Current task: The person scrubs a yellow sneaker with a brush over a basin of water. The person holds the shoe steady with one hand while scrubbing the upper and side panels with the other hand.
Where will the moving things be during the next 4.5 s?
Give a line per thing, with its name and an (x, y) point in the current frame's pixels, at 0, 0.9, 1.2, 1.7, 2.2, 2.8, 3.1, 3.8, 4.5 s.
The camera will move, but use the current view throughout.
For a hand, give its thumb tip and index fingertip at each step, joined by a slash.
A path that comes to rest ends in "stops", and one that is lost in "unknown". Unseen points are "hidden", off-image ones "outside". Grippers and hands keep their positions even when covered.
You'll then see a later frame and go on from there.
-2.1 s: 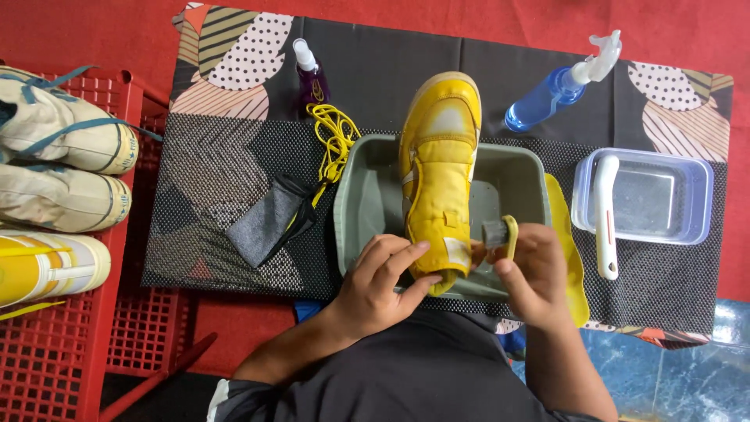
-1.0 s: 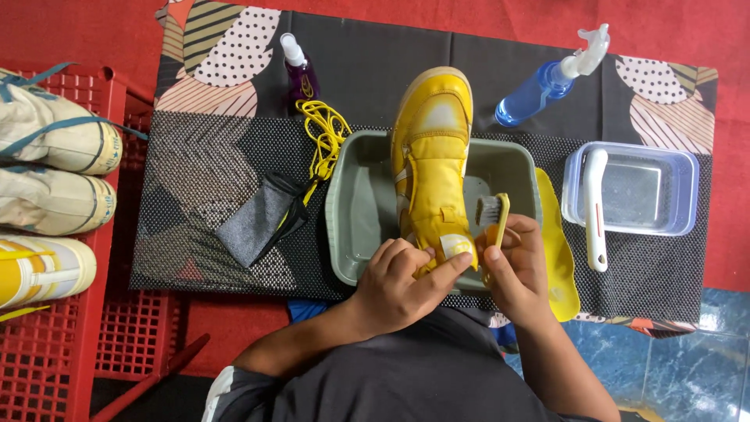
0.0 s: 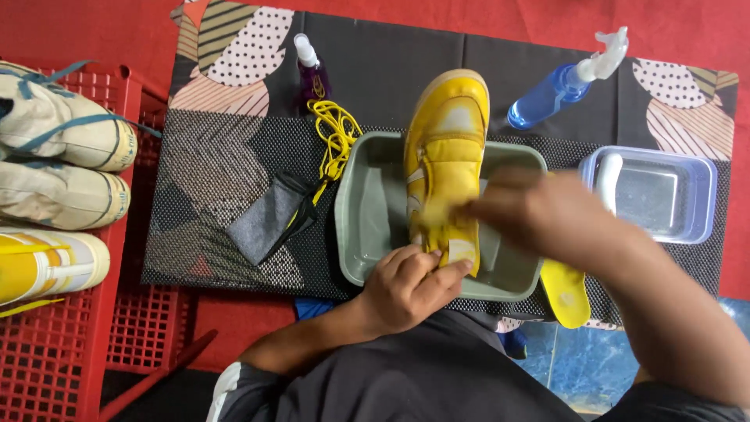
small yellow scrub brush: (449, 212) (467, 178) (451, 222) (444, 213) (444, 225) (452, 169) (453, 168) (447, 156) (447, 190)
right hand: (489, 243)/(452, 228) (491, 177)/(482, 156) (482, 215)/(462, 202) (479, 202)/(458, 192) (487, 213)/(455, 201) (478, 203)/(459, 196) (489, 186)/(465, 168) (473, 185)/(448, 187) (461, 208)/(436, 196)

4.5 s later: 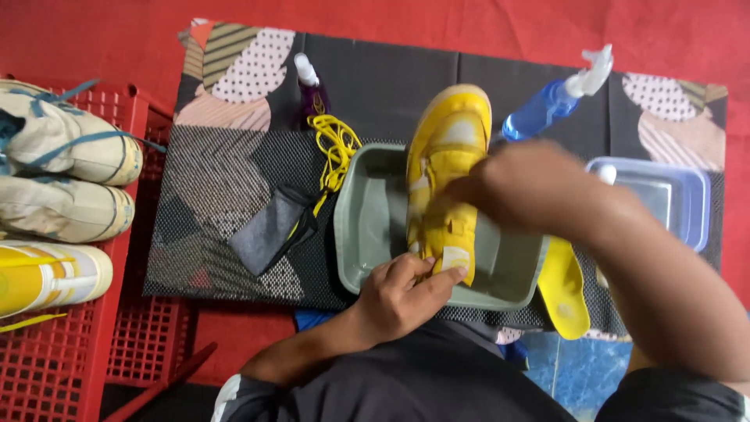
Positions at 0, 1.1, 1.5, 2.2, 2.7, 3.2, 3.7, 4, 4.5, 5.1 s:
small yellow scrub brush: (444, 200) (477, 196) (484, 216) (493, 201) (490, 210) (489, 226) (490, 250) (482, 264) (484, 266) (481, 240)
right hand: (458, 218)/(434, 207) (492, 235)/(480, 223) (509, 220)/(507, 201) (507, 224)/(505, 210) (503, 247)/(496, 224) (505, 251)/(504, 229) (497, 281)/(494, 257) (487, 297)/(494, 270) (490, 295)/(491, 267) (498, 270)/(495, 253)

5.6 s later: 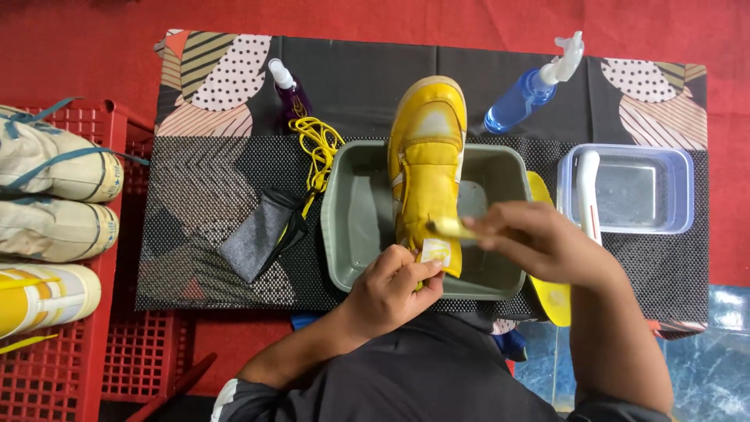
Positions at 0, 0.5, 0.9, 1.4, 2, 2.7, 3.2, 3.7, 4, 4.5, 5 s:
small yellow scrub brush: (458, 230) (455, 181) (451, 198) (437, 173) (436, 168) (437, 197) (436, 225) (436, 208) (436, 223) (435, 237) (437, 227)
right hand: (486, 235)/(484, 230) (485, 221)/(473, 213) (487, 186)/(462, 168) (467, 178)/(452, 160) (476, 206)/(447, 194) (474, 186)/(458, 177) (468, 236)/(441, 220) (478, 208)/(453, 190) (470, 237)/(440, 219) (471, 244)/(443, 228) (494, 236)/(453, 217)

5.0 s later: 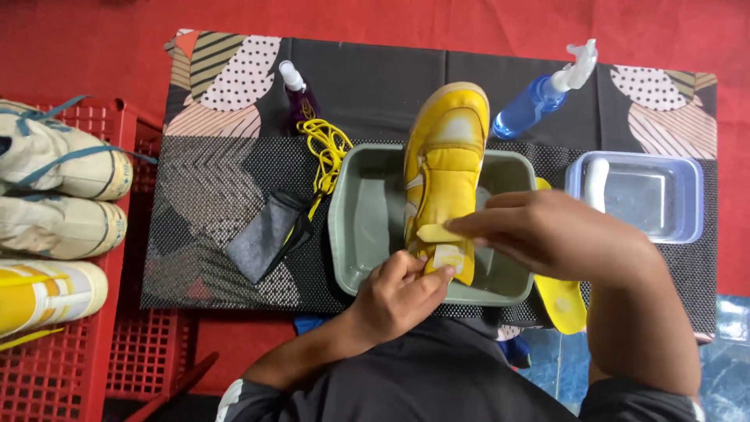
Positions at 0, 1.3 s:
small yellow scrub brush: (445, 233) (540, 209)
left hand: (443, 284)/(451, 271) (463, 112)/(454, 57)
right hand: (503, 243)/(462, 223) (533, 234)/(550, 205)

